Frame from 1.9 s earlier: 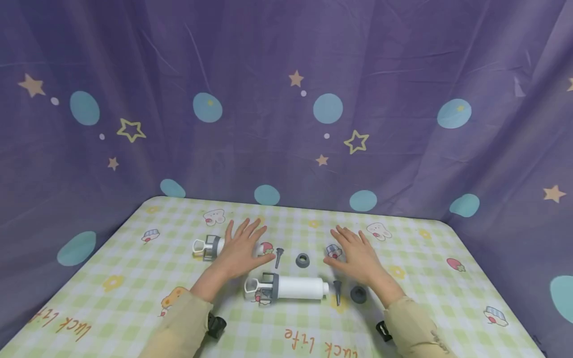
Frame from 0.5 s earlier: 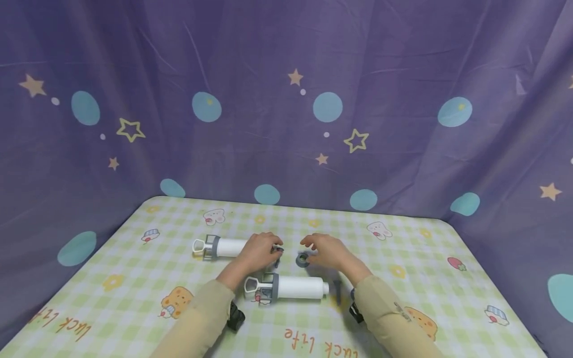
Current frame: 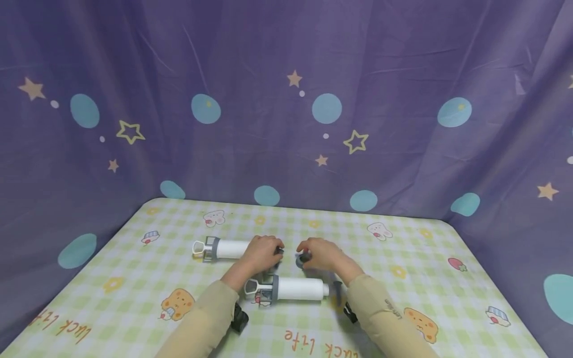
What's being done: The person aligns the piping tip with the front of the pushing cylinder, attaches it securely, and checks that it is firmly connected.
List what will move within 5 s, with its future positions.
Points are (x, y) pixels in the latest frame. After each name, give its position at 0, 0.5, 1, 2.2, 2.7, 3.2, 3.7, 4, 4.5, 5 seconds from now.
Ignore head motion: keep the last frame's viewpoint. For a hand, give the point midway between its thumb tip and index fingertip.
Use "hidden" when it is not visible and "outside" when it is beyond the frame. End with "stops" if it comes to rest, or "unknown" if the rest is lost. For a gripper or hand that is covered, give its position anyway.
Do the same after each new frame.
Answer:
long gray piping tip: (278, 258) (278, 259) (277, 259) (279, 250) (285, 238) (287, 235) (290, 236) (295, 238) stops
gray coupler ring: (303, 259) (301, 258) (301, 258) (301, 249) (298, 245) (296, 241) stops
left hand: (277, 251) (275, 252) (274, 252) (271, 241) (273, 234) (274, 232) (279, 234) (283, 237) (287, 241) (282, 239)
right hand: (293, 259) (292, 262) (293, 262) (293, 249) (291, 246) (290, 243) stops

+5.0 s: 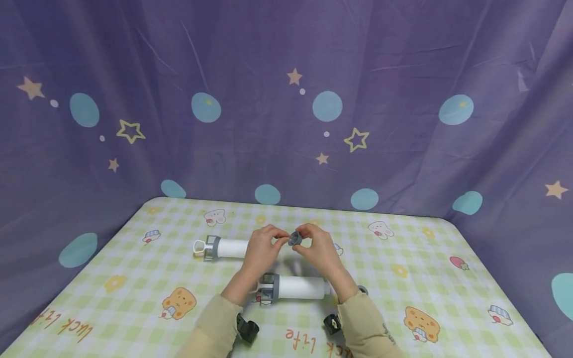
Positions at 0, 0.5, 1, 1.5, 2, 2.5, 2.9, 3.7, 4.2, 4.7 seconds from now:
white icing syringe with gray handle: (228, 249) (228, 249) (230, 249) (230, 248) (237, 241) (246, 231) (255, 228) stops
left hand: (283, 238) (262, 242) (249, 248) (249, 246) (255, 237) (266, 231) (276, 230) (280, 234) stops

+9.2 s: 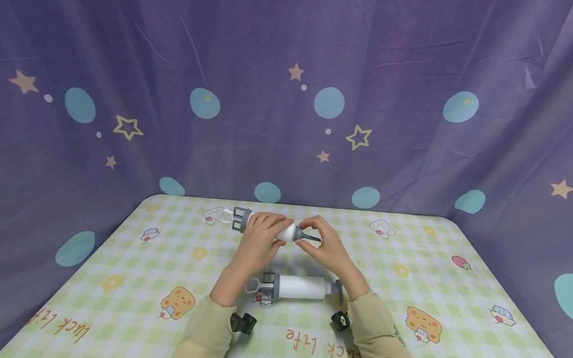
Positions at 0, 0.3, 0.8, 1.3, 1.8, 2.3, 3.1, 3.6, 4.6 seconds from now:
white icing syringe with gray handle: (258, 224) (258, 224) (259, 223) (262, 225) (258, 224) (258, 225) (259, 234) (254, 241) (251, 246)
long gray piping tip: (311, 238) (311, 237) (314, 238) (313, 238) (312, 237) (312, 236) (309, 241) (303, 246) (294, 249)
gray coupler ring: (298, 234) (298, 233) (300, 233) (303, 236) (299, 234) (299, 233) (299, 238) (293, 244) (285, 248)
right hand: (292, 234) (293, 233) (295, 229) (297, 228) (292, 235) (292, 235) (290, 238) (283, 246) (278, 248)

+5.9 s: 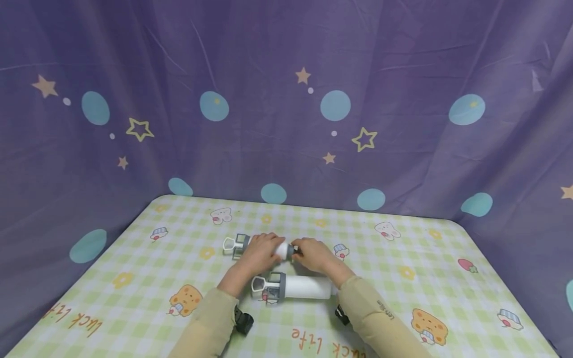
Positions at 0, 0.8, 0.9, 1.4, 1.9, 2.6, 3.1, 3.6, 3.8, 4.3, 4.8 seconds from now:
long gray piping tip: (345, 291) (345, 291) (345, 291) (345, 291) (345, 291) (346, 292) (345, 294) (346, 293) (345, 289) (340, 276) (333, 258)
gray coupler ring: hidden (365, 295) (365, 295) (365, 295) (365, 295) (364, 294) (362, 291) (363, 286) (362, 283) (359, 273) (349, 261)
left hand: (277, 248) (290, 250) (295, 251) (322, 266) (341, 279) (340, 285) (339, 284) (340, 280) (340, 276) (332, 266) (321, 251)
right hand: (285, 251) (311, 252) (316, 254) (334, 268) (347, 282) (352, 293) (353, 290) (354, 284) (355, 279) (350, 272) (341, 259)

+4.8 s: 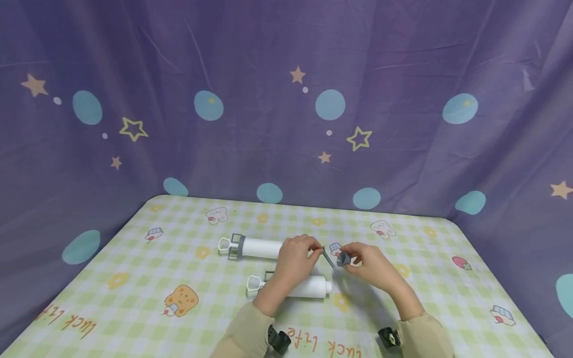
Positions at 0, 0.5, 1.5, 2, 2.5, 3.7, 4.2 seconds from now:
long gray piping tip: (328, 258) (323, 243) (327, 249) (329, 251) (333, 253) (336, 265) (339, 271)
gray coupler ring: (344, 260) (334, 249) (328, 251) (328, 251) (329, 252) (333, 264) (335, 269)
left hand: (316, 251) (310, 239) (315, 246) (318, 250) (321, 254) (315, 264) (311, 287)
right hand: (336, 258) (327, 251) (322, 254) (321, 254) (320, 254) (325, 263) (327, 270)

